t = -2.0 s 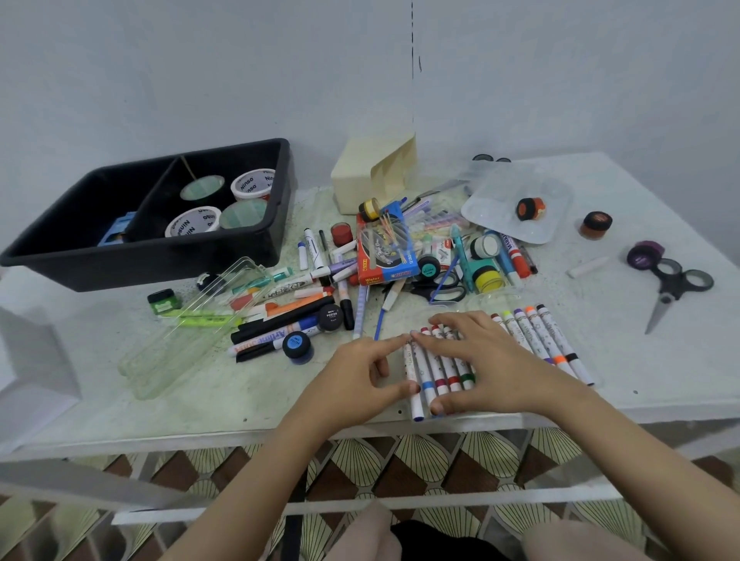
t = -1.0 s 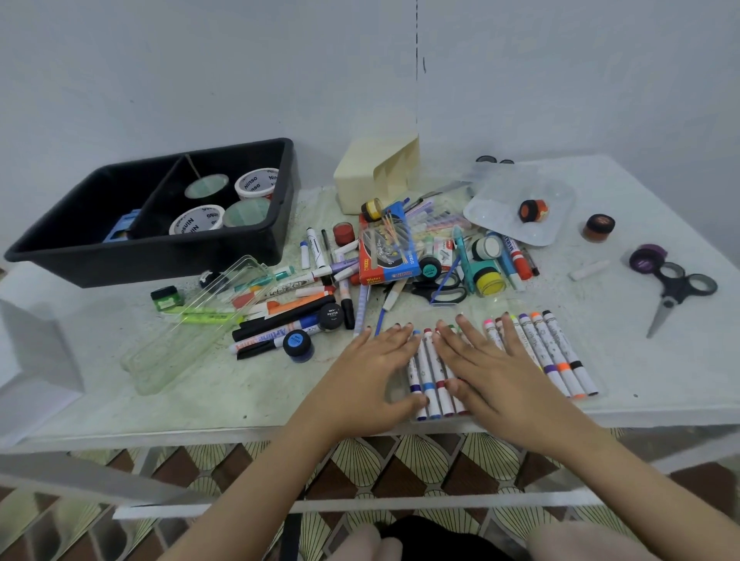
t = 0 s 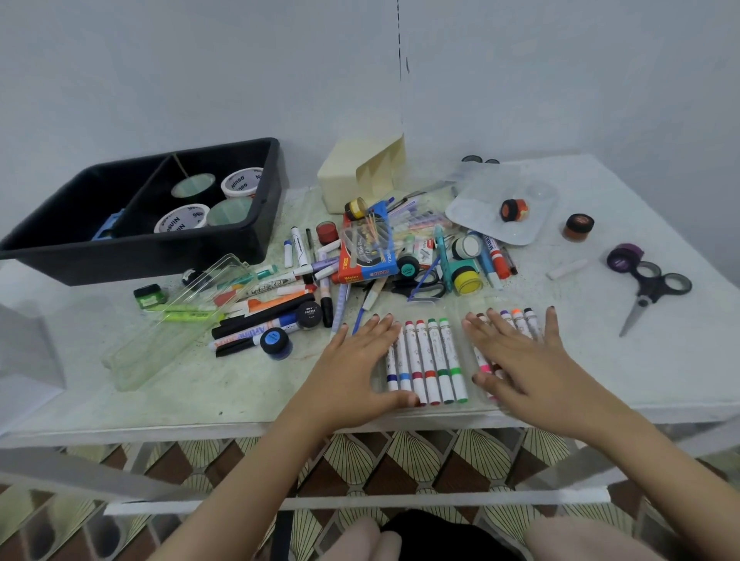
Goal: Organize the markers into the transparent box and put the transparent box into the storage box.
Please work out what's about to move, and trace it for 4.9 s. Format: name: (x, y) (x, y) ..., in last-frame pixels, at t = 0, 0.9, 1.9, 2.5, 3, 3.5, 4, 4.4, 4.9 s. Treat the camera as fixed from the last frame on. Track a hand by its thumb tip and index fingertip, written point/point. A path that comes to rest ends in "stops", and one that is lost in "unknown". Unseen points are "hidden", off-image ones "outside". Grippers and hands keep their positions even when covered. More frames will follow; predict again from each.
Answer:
transparent marker box: (467, 356) (467, 356) (476, 359) (472, 364) (404, 367) (401, 372) (409, 360) stops
left hand: (424, 394)/(403, 311) (426, 387)/(405, 315) (429, 386)/(404, 322) (379, 377)/(383, 327) (334, 348)/(347, 318) (326, 374)/(369, 347) (369, 407)/(374, 366) (370, 399)/(373, 365) (367, 375)/(366, 374)
right hand: (484, 374)/(460, 312) (513, 373)/(488, 312) (562, 376)/(542, 303) (564, 323)/(541, 309) (386, 401)/(393, 346) (396, 433)/(392, 373) (426, 427)/(429, 353) (432, 396)/(441, 350) (431, 392)/(441, 350)

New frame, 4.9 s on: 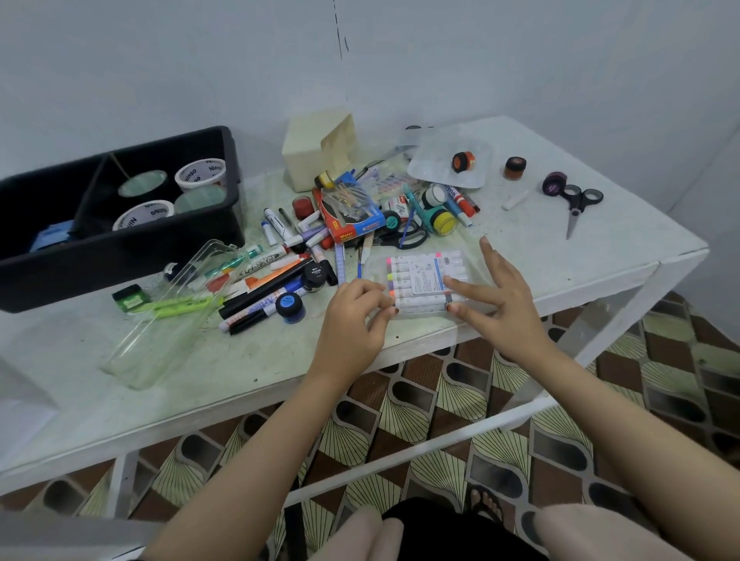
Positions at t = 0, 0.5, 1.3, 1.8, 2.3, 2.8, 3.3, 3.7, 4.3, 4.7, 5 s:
transparent marker box: (423, 283) (427, 301) (415, 272) (281, 233) (97, 203) (14, 198) (31, 231) (31, 242) (40, 238) stops
left hand: (387, 307)/(387, 306) (396, 339)/(394, 307) (380, 249)/(388, 229) (214, 201)/(224, 173) outside outside outside outside outside (140, 209)/(145, 185) (256, 271)/(256, 226)
right hand: (448, 302)/(446, 269) (446, 339)/(448, 299) (425, 262)/(405, 234) (294, 205)/(270, 178) (121, 183)/(125, 168) (17, 179)/(28, 157) (40, 210)/(62, 196) (30, 244)/(61, 225) (15, 211)/(36, 216) (211, 196)/(212, 191) (326, 202)/(329, 190)

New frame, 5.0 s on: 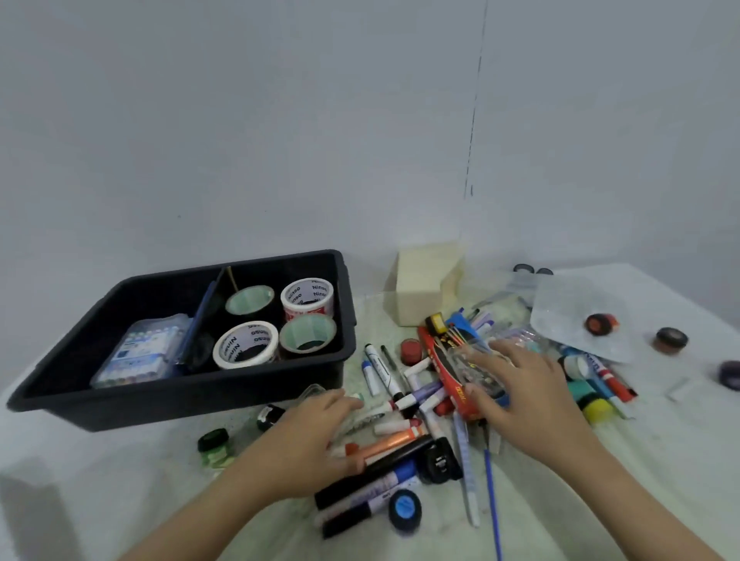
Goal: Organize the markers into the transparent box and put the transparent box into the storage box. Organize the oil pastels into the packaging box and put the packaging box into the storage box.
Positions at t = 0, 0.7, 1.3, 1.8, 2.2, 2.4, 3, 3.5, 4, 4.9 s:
clear plastic pastel tray: (497, 353) (538, 315) (561, 328) (587, 391) (608, 460) (624, 487) (630, 507) (621, 509) (639, 509) (671, 515)
red and blue oil pastel box: (462, 364) (475, 368) (477, 365) (481, 372) stops
left hand: (369, 454)/(372, 388) (481, 383)/(482, 341) (531, 394)/(500, 319) (541, 388)/(523, 356) (591, 499)/(571, 392) (608, 538)/(573, 416) outside/(574, 454) (572, 560)/(543, 464) outside/(563, 456) (550, 386)/(550, 369)
right hand: (465, 380)/(461, 356) (578, 335)/(582, 333) (674, 327)/(661, 319) (616, 343)/(619, 311) (590, 426)/(554, 407) (591, 446)/(553, 429) (596, 465)/(572, 447) (643, 463)/(611, 452) (658, 462)/(613, 455) (687, 394)/(680, 383)

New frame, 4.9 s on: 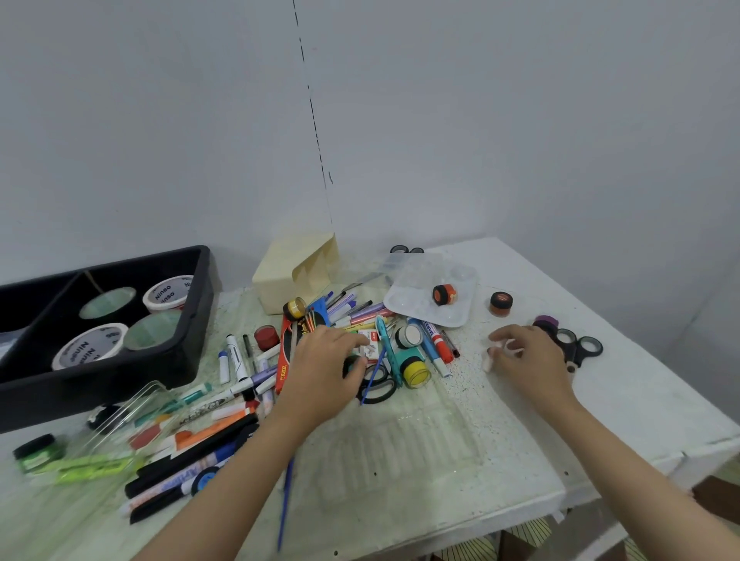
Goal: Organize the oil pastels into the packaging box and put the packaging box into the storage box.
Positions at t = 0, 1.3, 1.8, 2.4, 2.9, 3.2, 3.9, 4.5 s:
pale pink oil pastel: (497, 353) (476, 371) (462, 430) (458, 443) (452, 441) (453, 438) (448, 436) (443, 432)
brown oil pastel: hidden hidden (377, 321) (424, 411) (435, 425) (437, 437) stops
left hand: (364, 355)/(369, 339) (384, 334)/(384, 334) (372, 323)/(376, 313) (428, 416)/(430, 387) (443, 419)/(435, 390) (452, 430)/(442, 388) (454, 452)/(439, 402) (359, 365)/(359, 347)
right hand: (492, 349)/(487, 340) (474, 363)/(471, 345) (456, 412)/(447, 395) (456, 426)/(446, 410) (449, 459)/(434, 406) (450, 459)/(435, 405) (447, 449)/(430, 403) (414, 368)/(403, 347)

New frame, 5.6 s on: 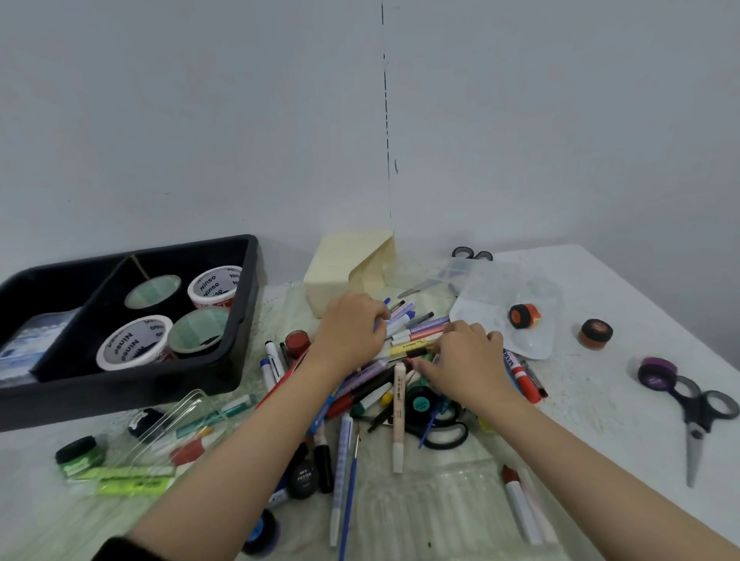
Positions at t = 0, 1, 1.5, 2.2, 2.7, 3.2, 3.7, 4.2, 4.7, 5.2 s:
red and blue oil pastel box: (295, 376) (319, 380) stops
light green oil pastel: hidden (494, 423) (508, 505) (505, 506) (506, 507) (505, 507) (505, 506) (503, 505) (500, 496) (500, 493)
blue oil pastel: (399, 320) (427, 311) (469, 466) (490, 511) (497, 517) (501, 526) (498, 519) (497, 516) (495, 513) (493, 510)
left hand: (382, 315)/(387, 314) (431, 317)/(436, 291) (480, 465)/(477, 431) (503, 500)/(488, 469) (509, 497)/(499, 470) (519, 532)/(507, 468) (513, 528)/(496, 452) (517, 519)/(496, 455) (513, 523)/(496, 466) (504, 516)/(487, 457)
right hand: (411, 351)/(436, 352) (487, 406)/(492, 391) (494, 493)/(493, 469) (500, 518)/(484, 478) (507, 521)/(486, 473) (516, 536)/(487, 471) (514, 535)/(486, 472) (509, 530)/(483, 467) (500, 521)/(479, 458) (502, 523)/(478, 457)

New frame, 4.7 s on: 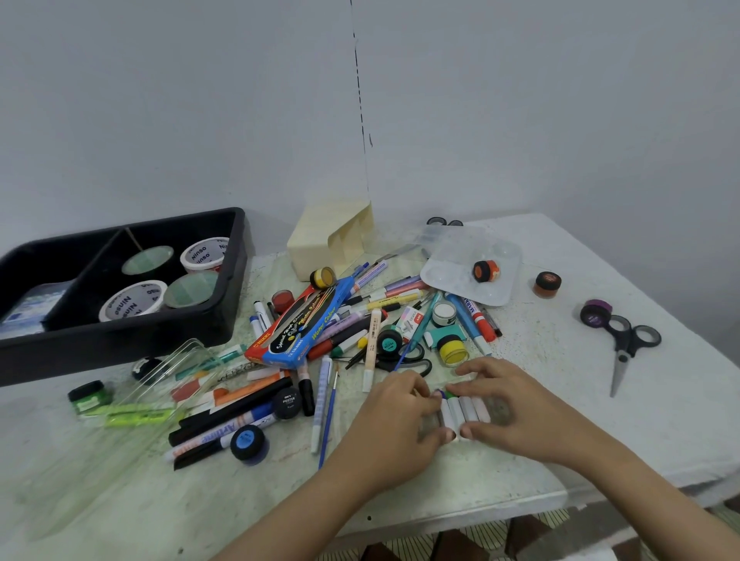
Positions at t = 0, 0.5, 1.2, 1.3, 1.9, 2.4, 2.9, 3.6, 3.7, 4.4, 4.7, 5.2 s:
yellow oil pastel: hidden hidden hidden hidden (365, 336) (359, 315) (424, 384) (430, 413) (430, 415) stops
dark green oil pastel: (349, 342) (349, 342) hidden hidden hidden (316, 308) (376, 370) (407, 410) (407, 411) (408, 412) (412, 421) (409, 421)
left hand: (461, 423)/(451, 385) (454, 418)/(444, 378) (325, 368)/(324, 354) (327, 365)/(324, 354) (336, 346)/(332, 344) (301, 306)/(306, 295) (365, 355)/(385, 338) (398, 387)/(414, 377) (397, 387)/(414, 378) (403, 386)/(414, 377) (415, 392)/(414, 378) (411, 422)/(419, 382)
right hand: (452, 425)/(437, 380) (453, 425)/(437, 379) (359, 330)/(350, 326) (358, 330)/(365, 331) (368, 322)/(358, 320) (362, 313)/(360, 310) (420, 376)/(411, 361) (417, 410)/(408, 378) (418, 419)/(409, 377) (423, 428)/(420, 404) stops

